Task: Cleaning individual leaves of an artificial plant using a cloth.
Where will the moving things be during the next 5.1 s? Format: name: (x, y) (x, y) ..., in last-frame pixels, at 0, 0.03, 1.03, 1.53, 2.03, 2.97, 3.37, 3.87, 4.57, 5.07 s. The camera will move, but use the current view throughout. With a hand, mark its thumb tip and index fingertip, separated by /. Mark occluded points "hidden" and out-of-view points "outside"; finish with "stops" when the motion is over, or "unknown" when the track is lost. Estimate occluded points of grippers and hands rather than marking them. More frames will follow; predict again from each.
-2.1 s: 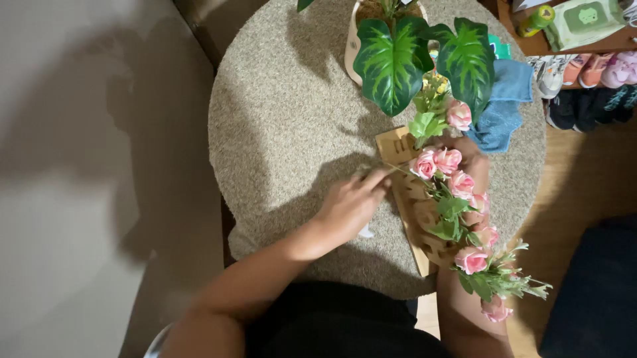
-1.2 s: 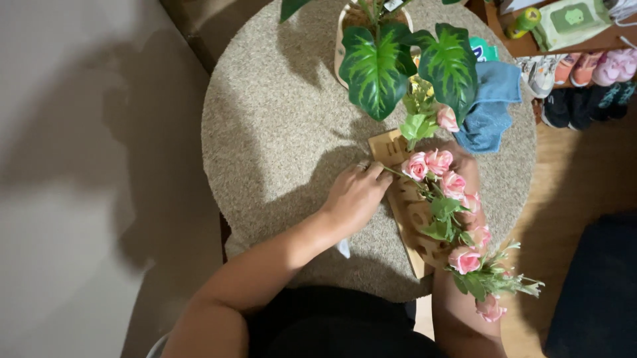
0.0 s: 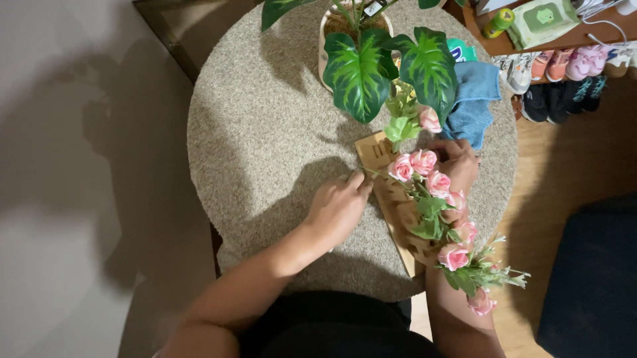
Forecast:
white wiping cloth: (363, 190) (363, 189) (373, 165) (361, 171) (336, 165) (334, 127) (295, 171) (313, 176) (311, 181) (310, 180)
left hand: (359, 194)/(366, 189) (359, 195)/(365, 189) (350, 183)/(354, 179) (348, 179)/(355, 174) (322, 165)/(328, 157) (334, 138)/(335, 133) (371, 151)/(381, 140) (383, 162)/(382, 139) (382, 168)/(371, 176) (376, 164)/(382, 143)
right hand: (428, 152)/(428, 145) (428, 152)/(428, 145) (427, 146)/(426, 143) (433, 154)/(430, 150) (411, 175)/(410, 168) (410, 160)/(414, 137) (389, 152)/(381, 145) (424, 141)/(421, 136) (415, 147)/(412, 136) (416, 139)/(415, 133)

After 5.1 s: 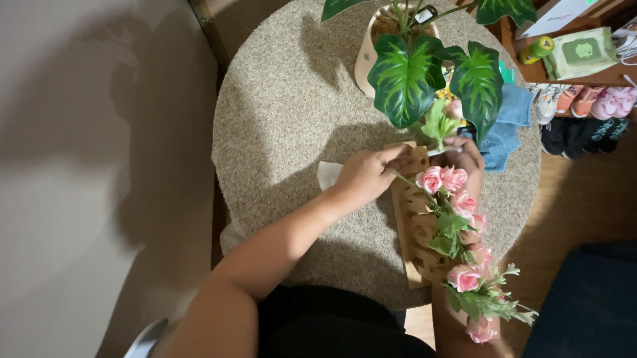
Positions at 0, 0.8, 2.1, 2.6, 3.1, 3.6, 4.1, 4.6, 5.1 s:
wooden HOME sign with pink roses: (445, 218) (447, 236) (450, 234) (448, 232) (447, 233) (447, 233) (446, 231) (446, 238) (445, 236)
white wiping cloth: (329, 175) (324, 176) (358, 143) (357, 143) hidden hidden hidden hidden (373, 155)
left hand: (401, 169)/(410, 149) (381, 190)/(396, 181) (381, 167)/(376, 167) (380, 161)/(381, 155) (424, 181)/(435, 156) (423, 189)/(448, 165) (423, 180)/(439, 166) (426, 185)/(441, 183) (421, 187)/(434, 183)
right hand: (442, 150)/(441, 144) (456, 126)/(429, 138) (442, 175)/(436, 161) (436, 195)/(438, 174) (436, 194)/(438, 172) (424, 190)/(427, 175) (430, 190)/(433, 181) (422, 192)/(429, 184) (419, 187)/(419, 185)

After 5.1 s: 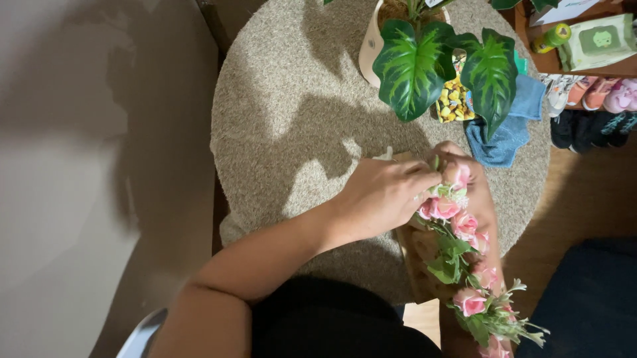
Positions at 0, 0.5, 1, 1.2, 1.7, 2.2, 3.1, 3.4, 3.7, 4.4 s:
wooden HOME sign with pink roses: (449, 235) (451, 234) (447, 232) (444, 229) (464, 215) (446, 170) (423, 157) stops
white wiping cloth: (384, 154) (371, 177) (361, 194) (349, 215) (330, 220) (334, 243) stops
left hand: (427, 185)/(440, 181) (421, 189)/(426, 152) (362, 209)/(352, 208) (367, 260)/(360, 255) (363, 276)/(354, 264) (363, 222)/(360, 187) (354, 150)/(352, 149) (354, 144)/(352, 142) (350, 147)/(351, 143) (357, 145)/(351, 145)
right hand: (422, 183)/(423, 182) (426, 190)/(432, 179) (429, 184)/(434, 170) (434, 195)/(429, 165) (490, 181)/(500, 157) (491, 159)/(504, 169) (473, 170)/(483, 169) (467, 177)/(476, 178) (470, 179)/(482, 180) (469, 162)/(486, 167)

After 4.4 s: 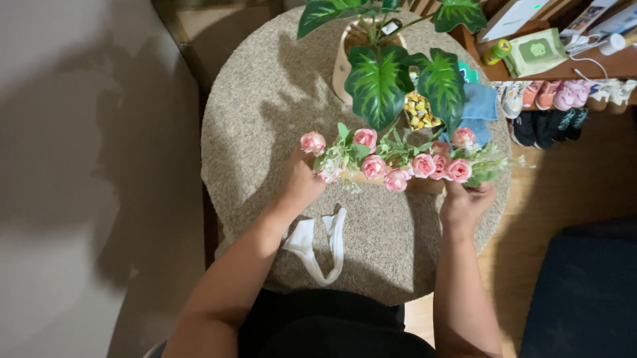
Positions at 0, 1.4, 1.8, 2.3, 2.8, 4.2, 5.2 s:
wooden HOME sign with pink roses: (398, 167) (400, 169) (399, 167) (402, 169) (399, 168) (402, 167) (431, 166)
left hand: (337, 161)/(332, 162) (336, 163)/(330, 161) (338, 164)/(332, 163) (337, 163)/(332, 161) (341, 165)/(335, 162) (337, 166)/(335, 156) (359, 166)/(356, 163)
right hand: (441, 165)/(456, 168) (443, 179)/(455, 175) (438, 174)/(453, 171) (449, 169)/(454, 175) (443, 173)/(454, 170) (434, 171)/(444, 166) (462, 156)/(475, 156)

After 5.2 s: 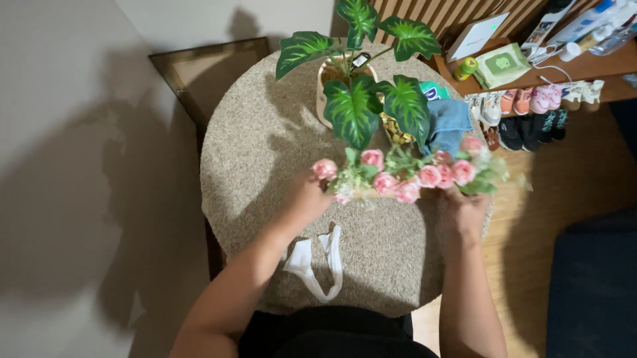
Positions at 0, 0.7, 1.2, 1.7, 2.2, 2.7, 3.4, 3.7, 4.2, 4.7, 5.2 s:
wooden HOME sign with pink roses: (408, 179) (455, 177) (468, 178) (464, 164) stops
artificial plant in white pot: (347, 89) (348, 89) (347, 98) (331, 157) (344, 152) (344, 140) (340, 147) (341, 147) (343, 130) stops
green artificial leaf: (352, 109) (351, 112) (344, 119) (313, 204) (334, 196) (347, 185) (349, 179) (345, 184) (348, 185) (349, 213) (374, 223)
green artificial leaf: (407, 107) (405, 108) (396, 122) (371, 219) (388, 202) stops
green artificial leaf: (304, 51) (303, 53) (298, 56) (269, 127) (304, 95) stops
left hand: (345, 185)/(343, 182) (348, 111)/(314, 63) (347, 99)/(335, 79) (333, 165)/(314, 124) (327, 191)/(307, 135) (343, 174)/(351, 166) (346, 161)/(353, 159) (342, 164)/(349, 161) (345, 163)/(351, 161) (345, 193)/(349, 187) (362, 204)/(370, 205)
right hand: (440, 167)/(452, 165) (476, 192)/(500, 188) (474, 195)/(507, 194) (371, 247)/(373, 235) (353, 233)/(350, 225) (348, 201)/(344, 190) (373, 227)/(370, 213) (375, 222)/(373, 208) (345, 174)/(345, 156) (338, 175)/(341, 157) (400, 197)/(371, 187)

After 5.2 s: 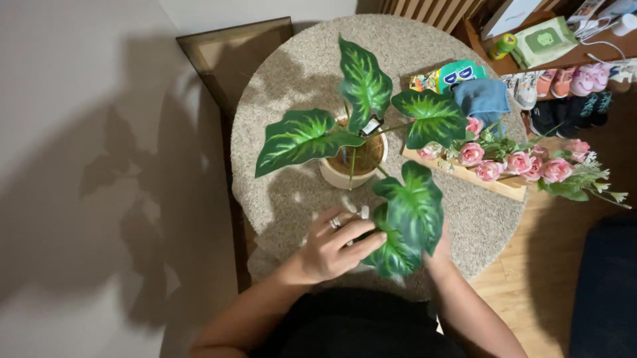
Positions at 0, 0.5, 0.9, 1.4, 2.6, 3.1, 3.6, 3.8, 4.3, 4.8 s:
artificial plant in white pot: (353, 154) (353, 154) (354, 155) (346, 155) (342, 182) (353, 184) (353, 184) (353, 184) (343, 182) (347, 189)
green artificial leaf: (390, 251) (414, 261) stops
green artificial leaf: (414, 207) (414, 207) (421, 220) (413, 257) (385, 277) stops
green artificial leaf: (299, 140) (299, 140) (299, 140) (299, 140) (322, 174) (382, 263) stops
left hand: (375, 242)/(385, 238) (379, 236)/(387, 246) (409, 208)/(420, 207) (403, 256)/(416, 251) (295, 167)/(309, 165) (368, 261)/(383, 255) (368, 280)/(366, 262) (270, 176)/(305, 162) (300, 187)/(311, 144) (371, 260)/(334, 213)
right hand: (421, 211)/(388, 194) (414, 211)/(418, 201) (405, 181)/(384, 172) (409, 169)/(406, 158) (335, 166)/(338, 175) (401, 183)/(396, 170) (442, 219)/(437, 209) (406, 220)/(406, 202) (367, 200)/(382, 161) (358, 179)/(366, 133)

